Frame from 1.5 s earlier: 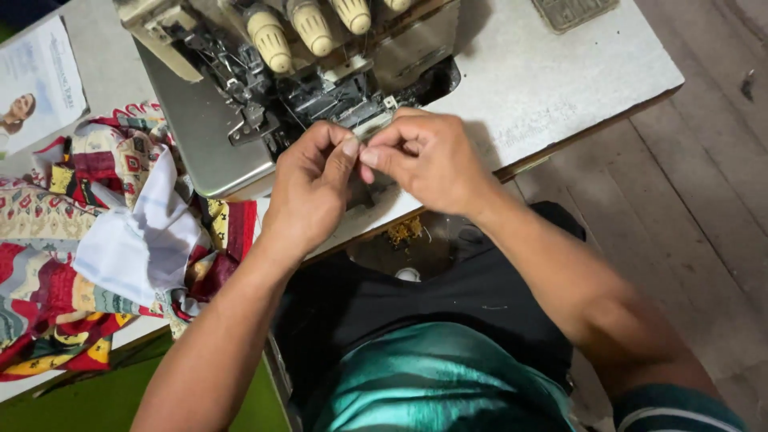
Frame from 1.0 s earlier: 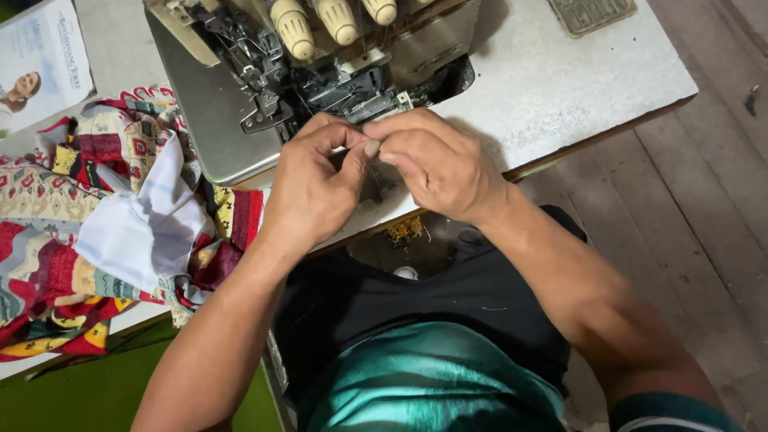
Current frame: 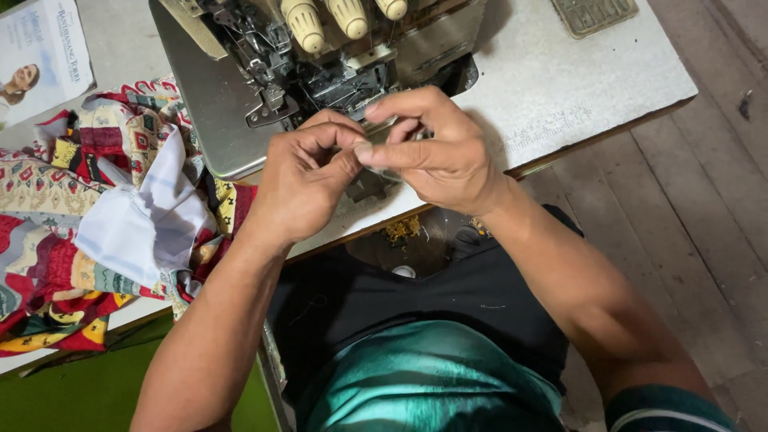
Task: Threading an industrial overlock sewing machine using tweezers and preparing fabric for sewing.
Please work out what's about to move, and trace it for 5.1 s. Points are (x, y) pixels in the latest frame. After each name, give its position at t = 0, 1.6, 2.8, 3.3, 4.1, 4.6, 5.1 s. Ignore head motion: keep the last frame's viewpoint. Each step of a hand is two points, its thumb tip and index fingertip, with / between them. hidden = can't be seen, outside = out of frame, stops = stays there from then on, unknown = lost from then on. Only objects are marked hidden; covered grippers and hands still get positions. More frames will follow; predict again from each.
white thread: (374, 142) (415, 162) (406, 151) (409, 151) (413, 150) (409, 159) (404, 147)
left hand: (370, 149)/(370, 161) (395, 153)/(397, 166) (386, 156)/(393, 164) (407, 184)/(442, 196) (404, 133)/(411, 133) (399, 161)/(407, 168) (396, 150)/(401, 163)
right hand: (374, 159)/(366, 160) (700, 99)/(711, 146) unknown

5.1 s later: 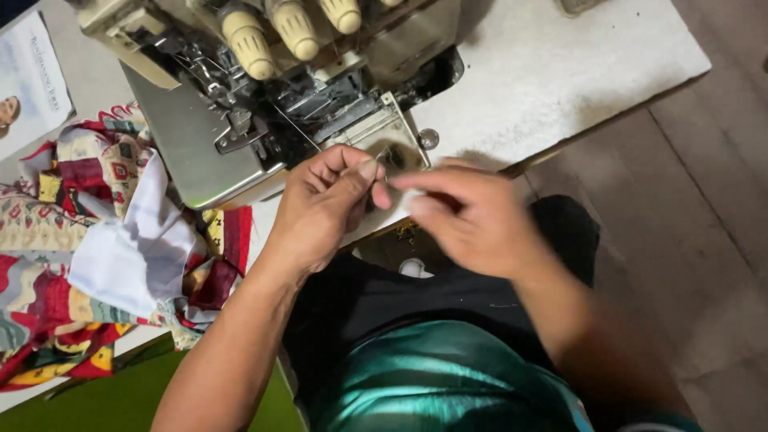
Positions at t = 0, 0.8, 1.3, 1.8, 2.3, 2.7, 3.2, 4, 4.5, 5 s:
white thread: (380, 157) (358, 178) (364, 187) (361, 182) (379, 173) (386, 172) (376, 185) hidden hidden (404, 139)
left hand: (372, 161)/(378, 174) (351, 173)/(354, 180) (354, 181)/(358, 189) (358, 181)/(361, 187) (358, 181)/(362, 189) (353, 187)/(361, 191) (358, 192)/(366, 197) (526, 312)/(550, 307) (475, 400)/(528, 431) (397, 262)/(445, 258)
right hand: (407, 202)/(403, 182) (365, 182)/(360, 186) (373, 183)/(368, 182) (359, 184)/(356, 176) (393, 155)/(399, 161) (453, 116)/(451, 129) (515, 107)/(497, 139) (454, 270)/(430, 241) (464, 181)/(463, 147) (530, 192)/(532, 205)

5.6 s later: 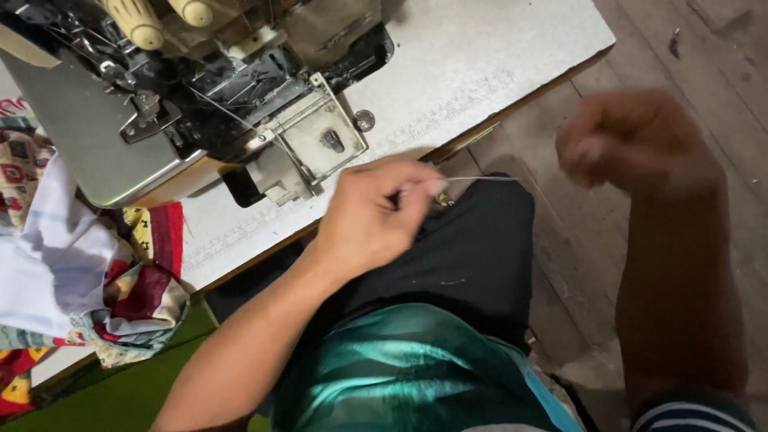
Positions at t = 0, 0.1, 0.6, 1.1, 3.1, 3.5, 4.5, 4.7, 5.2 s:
white thread: (462, 179) (416, 175) (251, 138) hidden (231, 133) (220, 130) (231, 148) stops
metal tweezers: hidden hidden hidden hidden hidden (463, 26) (306, 150) (305, 154) (290, 154)
left hand: (436, 185)/(444, 189) (407, 178)/(410, 184) (308, 155)/(319, 153) (275, 161)/(292, 155) (243, 150)/(252, 147) (236, 150)/(243, 148) (241, 167)/(250, 162) (245, 167)/(252, 162) (248, 169)/(257, 164)
right hand: (579, 149)/(582, 168) (612, 71)/(602, 93) outside outside unknown

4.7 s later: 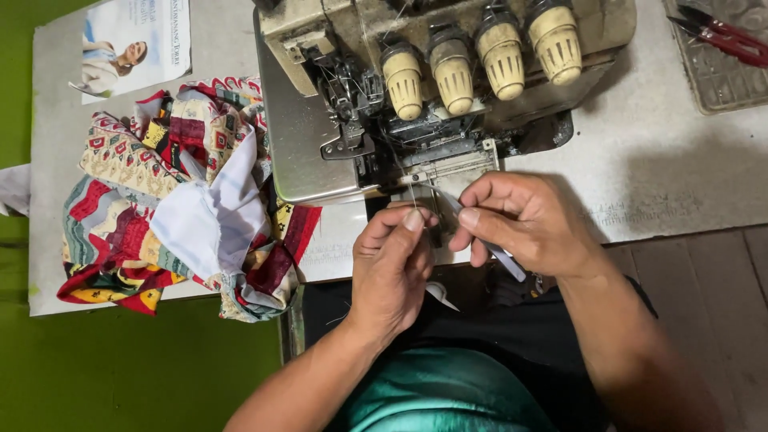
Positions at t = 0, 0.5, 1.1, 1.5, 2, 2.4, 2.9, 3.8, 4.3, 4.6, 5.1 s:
white thread: (413, 197) (414, 197) (400, 160) (422, 178) (442, 189) (467, 198) (493, 181) (501, 195) (501, 205) (495, 209) (491, 213)
metal tweezers: (482, 230) (469, 225) (434, 159) (530, 171) (580, 162) (722, 27) (731, 90) (522, 225) (516, 226) (515, 237) (522, 228)
red-handled thread snips: (724, 37) (724, 37) (724, 37) (724, 37) (724, 37) (737, 37) (704, 115) (528, 251) (522, 253) (521, 258) (514, 252)
left hand: (416, 215)/(424, 212) (417, 217)/(426, 215) (408, 204)/(412, 176) (431, 197)/(441, 191) (439, 202)/(444, 201) (451, 208)/(455, 201) (483, 188)/(491, 185) (484, 204)/(493, 205) (484, 210)/(495, 212) (484, 211)/(495, 217) (480, 216)/(492, 218)
right hand: (464, 220)/(461, 223) (451, 218)/(449, 223) (449, 164)/(441, 174) (529, 191)/(524, 173) (576, 168)/(577, 179) (686, 56)/(717, 17) (697, 88)/(669, 117) (516, 231)/(473, 257) (510, 227)/(471, 266) (507, 229)/(477, 273) (508, 225)/(481, 267)

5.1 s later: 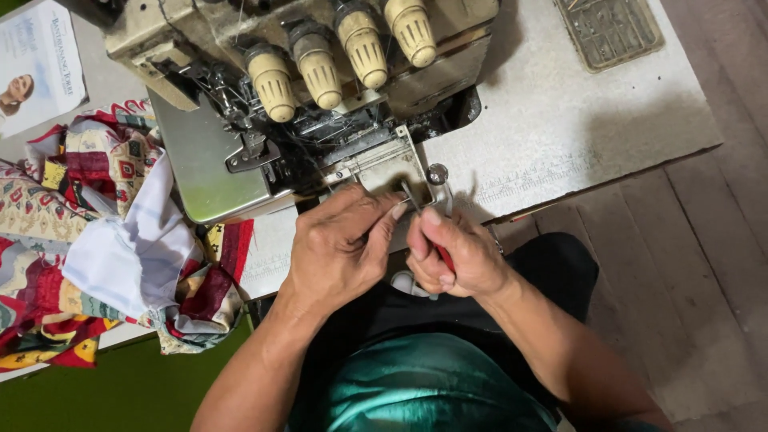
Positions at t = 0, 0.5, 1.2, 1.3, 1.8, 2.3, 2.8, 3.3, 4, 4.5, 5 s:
white thread: (408, 200) (406, 194) (400, 204) (399, 206) (388, 192) (397, 190) (397, 194) (403, 208) (398, 213) (402, 194) (399, 202)
metal tweezers: (448, 209) (444, 208) (437, 205) (435, 205) (520, 150) (474, 220) (450, 215) (449, 218) (449, 217) (450, 200) (448, 210)
red-handled thread snips: (432, 235) (431, 235) (428, 236) (428, 240) (486, 164) (442, 242) (419, 224) (411, 225) (412, 222) (421, 210) (410, 213)
left hand: (398, 205)/(410, 206) (391, 199)/(401, 201) (391, 209)/(405, 209) (390, 208)/(403, 210) (380, 201)/(388, 196) (388, 202)/(395, 191) (389, 205)/(396, 200) (394, 217)/(404, 213) (395, 217)/(401, 222) (389, 205)/(395, 200) (391, 206)/(401, 205)
right hand: (434, 208)/(417, 254) (431, 213)/(417, 255) (421, 210)/(416, 260) (419, 213)/(412, 261) (496, 144)/(470, 180) (443, 239)/(443, 258) (423, 228)/(409, 243) (414, 227)/(420, 246) (414, 225)/(427, 246) (424, 211)/(409, 228) (419, 213)/(409, 241)

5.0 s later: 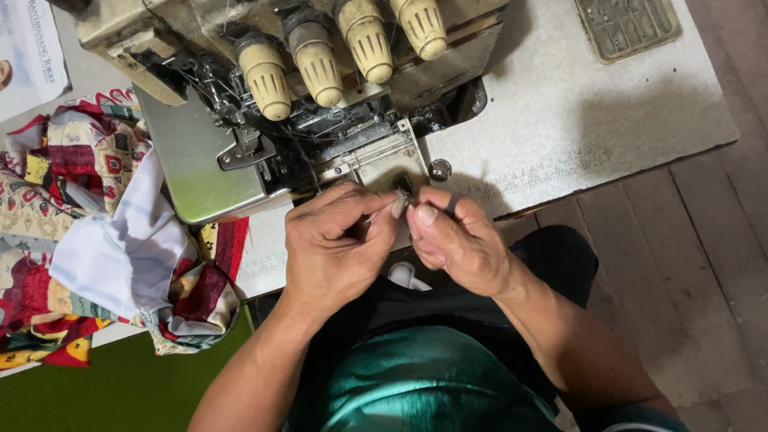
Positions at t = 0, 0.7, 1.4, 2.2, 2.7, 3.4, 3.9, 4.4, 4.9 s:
white thread: (402, 198) (402, 195) (397, 193) (353, 171) (329, 160) (326, 168) (326, 168) (322, 157) (330, 172)
metal tweezers: (452, 205) (453, 204) (447, 210) (446, 184) (445, 169) (379, 186) (378, 183) (391, 157) (389, 188)
red-handled thread snips: (414, 210) (417, 209) (412, 208) outside (639, 6) stops
left hand: (394, 203)/(405, 201) (391, 202)/(400, 203) (387, 200)/(397, 202) (368, 179)/(374, 164) (339, 175)/(352, 162) (334, 183)/(341, 166) (332, 178)/(342, 162) (325, 180)/(328, 153) (327, 179)/(337, 147)
right hand: (422, 209)/(411, 237) (425, 204)/(414, 235) (414, 214)/(405, 235) outside (459, 184)/(429, 153) (385, 198)/(374, 189) (384, 188)/(370, 185) (388, 169)/(377, 168) (396, 204)/(394, 184)

